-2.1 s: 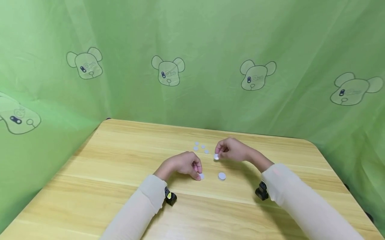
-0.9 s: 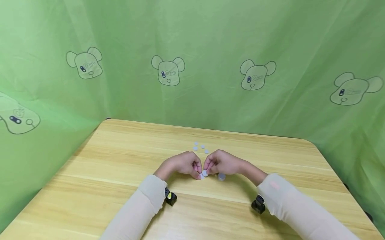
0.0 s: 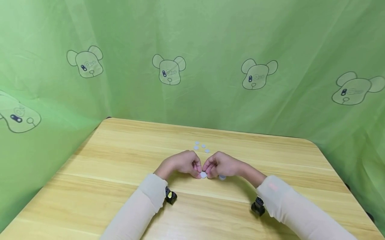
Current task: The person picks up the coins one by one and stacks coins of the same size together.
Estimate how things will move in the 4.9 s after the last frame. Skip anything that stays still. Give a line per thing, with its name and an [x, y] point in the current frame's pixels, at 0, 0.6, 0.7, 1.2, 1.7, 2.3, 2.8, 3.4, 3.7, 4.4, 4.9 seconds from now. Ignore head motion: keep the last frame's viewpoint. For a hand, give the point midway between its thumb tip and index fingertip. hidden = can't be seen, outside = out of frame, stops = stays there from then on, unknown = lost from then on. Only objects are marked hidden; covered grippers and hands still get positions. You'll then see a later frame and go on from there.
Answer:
left hand: [208, 174] [208, 175] [208, 175] [208, 175] [209, 175] [204, 163] [207, 147] stops

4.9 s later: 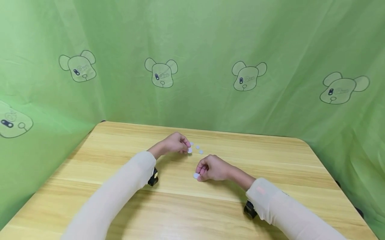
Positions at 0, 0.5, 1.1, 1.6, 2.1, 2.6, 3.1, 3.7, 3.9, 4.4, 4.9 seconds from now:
medium silver coin: [190, 151] [190, 155] [189, 166] [194, 172] stops
left hand: [198, 149] [198, 154] [197, 165] [202, 171] [203, 173] [201, 173] [202, 176] stops

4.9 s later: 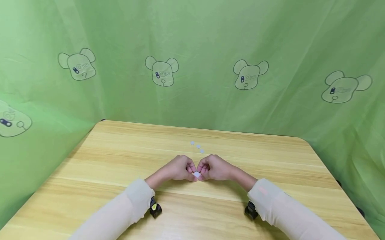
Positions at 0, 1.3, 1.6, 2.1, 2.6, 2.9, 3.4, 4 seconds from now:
small silver coin: [202, 151] [202, 151] [202, 151] [201, 151] [202, 151] [205, 152] [213, 154] [220, 159]
right hand: [209, 176] [213, 161] [214, 153] [212, 150] [211, 151] [214, 151] [223, 154] [230, 159]

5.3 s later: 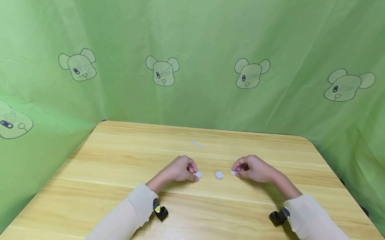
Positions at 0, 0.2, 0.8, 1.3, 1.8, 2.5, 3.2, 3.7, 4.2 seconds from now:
left hand: [207, 176] [207, 176] [207, 176] [206, 176] [207, 176] [206, 176] [204, 156] [206, 146] [208, 147]

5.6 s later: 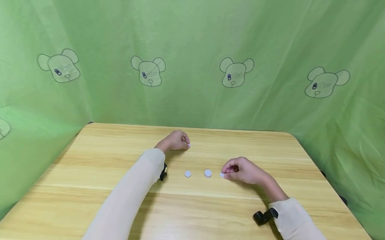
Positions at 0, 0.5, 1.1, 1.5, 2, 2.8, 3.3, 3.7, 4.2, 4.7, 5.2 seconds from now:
small silver coin: [189, 145] [189, 145] [189, 145] [188, 145] [194, 147] [208, 160] [213, 163] [216, 165] [217, 168] [220, 171] [220, 173]
left hand: [198, 146] [198, 145] [198, 145] [197, 144] [202, 146] [216, 158] [221, 161] [223, 162] [225, 165] [228, 168] [229, 170]

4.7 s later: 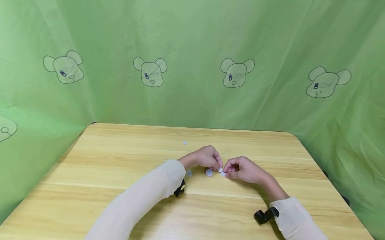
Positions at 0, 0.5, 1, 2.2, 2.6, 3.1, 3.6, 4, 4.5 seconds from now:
left hand: [229, 167] [230, 170] [228, 168] [229, 171] [228, 172] [229, 172] [229, 172] [229, 172] [223, 162]

